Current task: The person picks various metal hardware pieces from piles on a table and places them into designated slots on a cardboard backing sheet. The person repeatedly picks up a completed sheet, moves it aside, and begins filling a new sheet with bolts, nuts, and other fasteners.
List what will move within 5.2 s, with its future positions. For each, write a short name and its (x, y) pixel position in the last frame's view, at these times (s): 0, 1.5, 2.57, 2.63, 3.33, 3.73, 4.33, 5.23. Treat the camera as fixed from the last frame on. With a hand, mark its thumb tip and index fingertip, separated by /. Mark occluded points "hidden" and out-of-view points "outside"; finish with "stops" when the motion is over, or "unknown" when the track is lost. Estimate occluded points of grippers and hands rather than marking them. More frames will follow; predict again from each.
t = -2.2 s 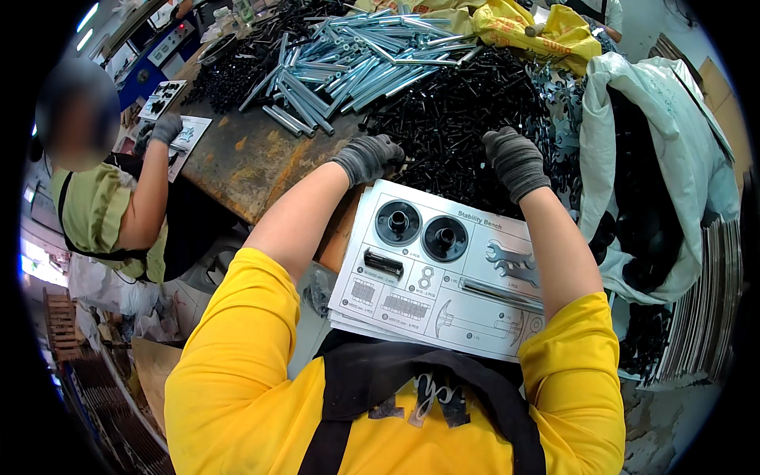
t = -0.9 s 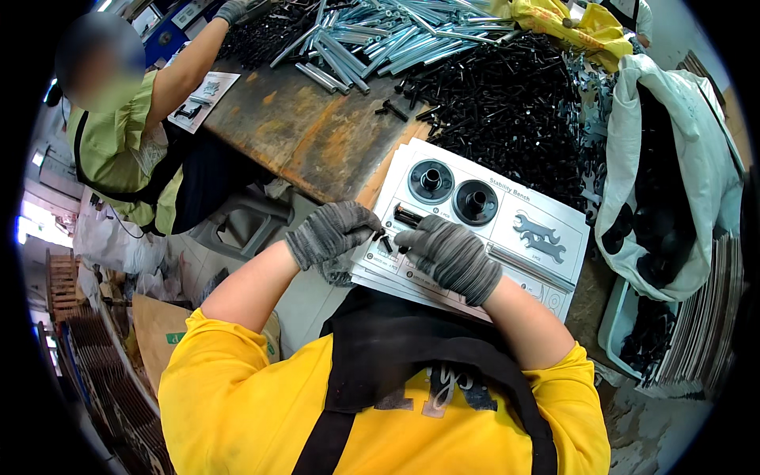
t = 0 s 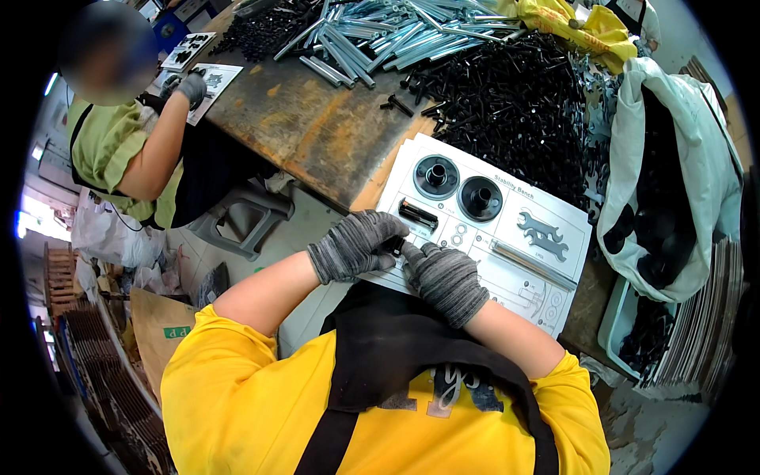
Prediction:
printed cardboard backing sheet: (479, 234) (479, 234) (479, 234) (479, 234) (479, 234) (479, 234) (475, 238) (348, 178)
bunch of short black bolts: (393, 247) (230, 121) stops
black T-shaped handle: hidden hidden (537, 290) (536, 289) (295, 156) stops
left hand: (390, 257)/(403, 234) (366, 227)/(368, 209) (486, 249)/(496, 239) (485, 248)/(495, 238) (512, 216)/(518, 209) (511, 214)/(523, 199) (364, 242)/(362, 232) (264, 194)/(281, 174)
right hand: (408, 270)/(410, 248) (626, 314)/(636, 297) (533, 288)/(540, 275) (529, 295)/(536, 283) (549, 255)/(560, 241) (570, 260)/(578, 247) (569, 300)/(573, 273) (438, 245)/(427, 208)

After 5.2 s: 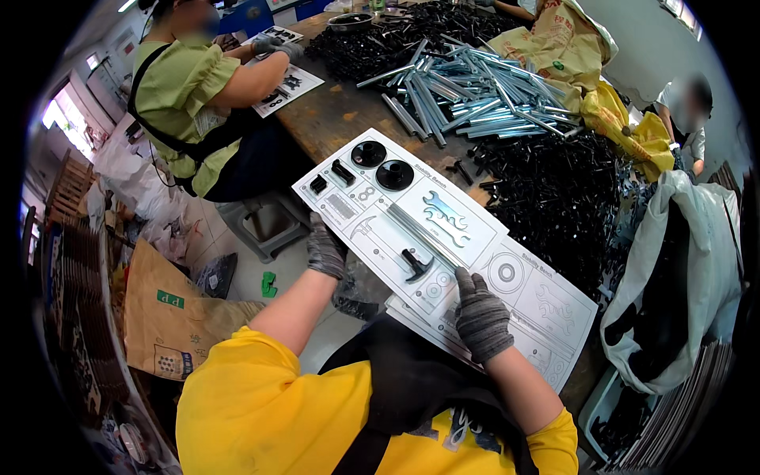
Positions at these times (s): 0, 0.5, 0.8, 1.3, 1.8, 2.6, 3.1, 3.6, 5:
printed cardboard backing sheet: (401, 223) (385, 193) (367, 174) (376, 164) stops
bunch of long black bolts: hidden hidden hidden hidden hidden (437, 266) (440, 267) (452, 269) (455, 281)
left hand: (316, 209)/(337, 197) (337, 202)/(346, 195) (317, 180)/(328, 174) (390, 162)/(385, 144) (486, 173)/(489, 167) (426, 270)/(423, 259) (435, 268)/(421, 262) (440, 263)/(443, 256) (430, 284)/(441, 267)
right hand: (464, 305)/(464, 270) (457, 275)/(451, 244) (505, 298)/(507, 270) (549, 286)/(556, 268) (514, 208)/(514, 197) (469, 307)/(472, 300) (462, 301)/(472, 293) (464, 300)/(468, 286) (468, 298)/(471, 286)

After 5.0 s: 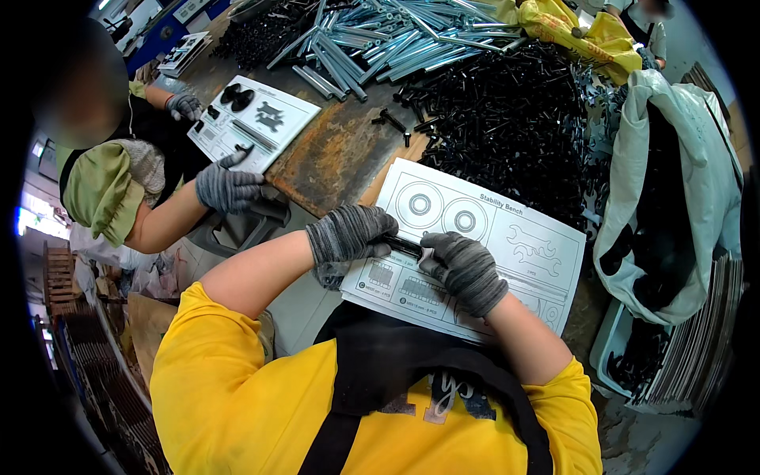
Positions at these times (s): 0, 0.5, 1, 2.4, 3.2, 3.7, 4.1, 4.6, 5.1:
bunch of short black bolts: hidden hidden hidden (390, 263) (391, 266) (388, 276) stops
left hand: (384, 254)/(392, 232) (408, 142)/(411, 129) (418, 143)/(434, 136) (384, 258)/(393, 250) (380, 277)/(393, 258) (380, 285)/(393, 264) (386, 289)/(391, 270) (349, 112)/(340, 100) (308, 99)/(298, 98)
right hand: (427, 261)/(429, 245) (490, 177)/(504, 168) (505, 172)/(506, 162) (401, 281)/(409, 274) (401, 281)/(416, 269) (398, 288)/(405, 276) (405, 295)/(407, 280) (473, 311)/(473, 298) (513, 298)/(515, 283)

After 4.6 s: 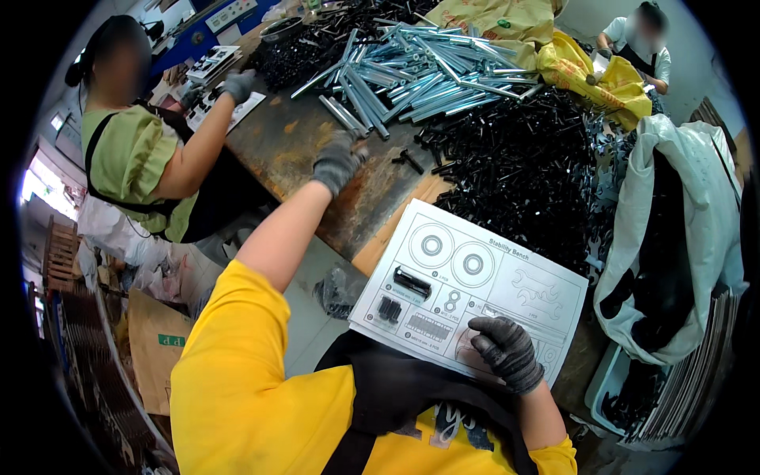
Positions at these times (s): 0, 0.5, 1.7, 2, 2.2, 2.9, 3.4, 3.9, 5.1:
silver metal rod: hidden (308, 112) (522, 319) stops
black round plastic disc: hidden hidden (625, 273) (643, 264) (591, 249) (432, 242) stops
black round plastic disc: hidden hidden (625, 278) (643, 267) (588, 252) (465, 261) stops
flat silver wrench: hidden hidden hidden hidden hidden hidden hidden (596, 258) (524, 300)
left hand: (366, 150)/(358, 137) (327, 132)/(318, 129) (482, 315)/(483, 303) (476, 315)/(485, 302) (490, 294)/(502, 268) (428, 240)/(437, 224) (437, 242)/(440, 213) (557, 214)/(565, 197) (536, 271)/(547, 256)
right hand: (473, 348)/(474, 335) (512, 337)/(515, 323) (625, 277)/(633, 272) (639, 267)/(650, 254) (583, 263)/(587, 243) (460, 267)/(475, 256) (525, 240)/(531, 229) (592, 265)/(599, 254) (533, 306)/(544, 283)

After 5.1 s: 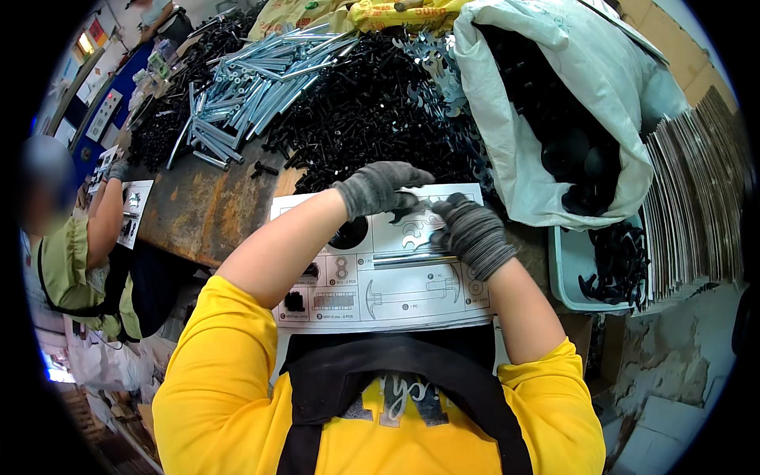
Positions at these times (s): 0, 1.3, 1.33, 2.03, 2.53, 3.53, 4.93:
printed cardboard backing sheet: (380, 259) (380, 259) (380, 259) (380, 259) (380, 259) (368, 263) (211, 235)
black T-shaped handle: hidden (595, 281) (593, 282) (446, 288) (446, 285) (182, 260) (182, 260)
left hand: (417, 202)/(426, 183) (373, 235)/(381, 213) (373, 237)/(382, 214) (285, 261)/(287, 241) (272, 276)/(269, 255) (266, 308)/(270, 297) (198, 274)/(203, 264)
right hand: (439, 236)/(439, 210) (583, 284)/(589, 275) (582, 288)/(588, 278) (456, 283)/(448, 279) (449, 282)/(456, 255) (484, 259)/(477, 250) (279, 284)/(265, 266)

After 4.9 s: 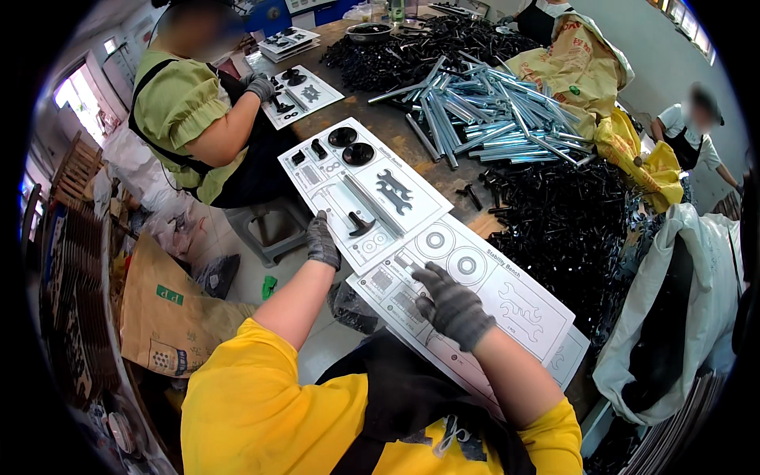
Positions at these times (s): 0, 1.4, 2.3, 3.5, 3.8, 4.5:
printed cardboard backing sheet: (363, 190) (355, 173) stops
printed cardboard backing sheet: (463, 303) (502, 338) stops
bunch of short black bolts: hidden hidden hidden (453, 311) (428, 316) (430, 327)
left hand: (324, 209)/(334, 204) (448, 301)/(458, 265) (576, 237)/(577, 232) (451, 327)/(464, 301) (425, 303)/(429, 292) (417, 333)/(431, 319)
right hand: (421, 299)/(420, 273) (577, 364)/(587, 352) (600, 269)/(602, 263) (470, 311)/(467, 300) (439, 337)/(438, 323) (438, 346)/(442, 331)

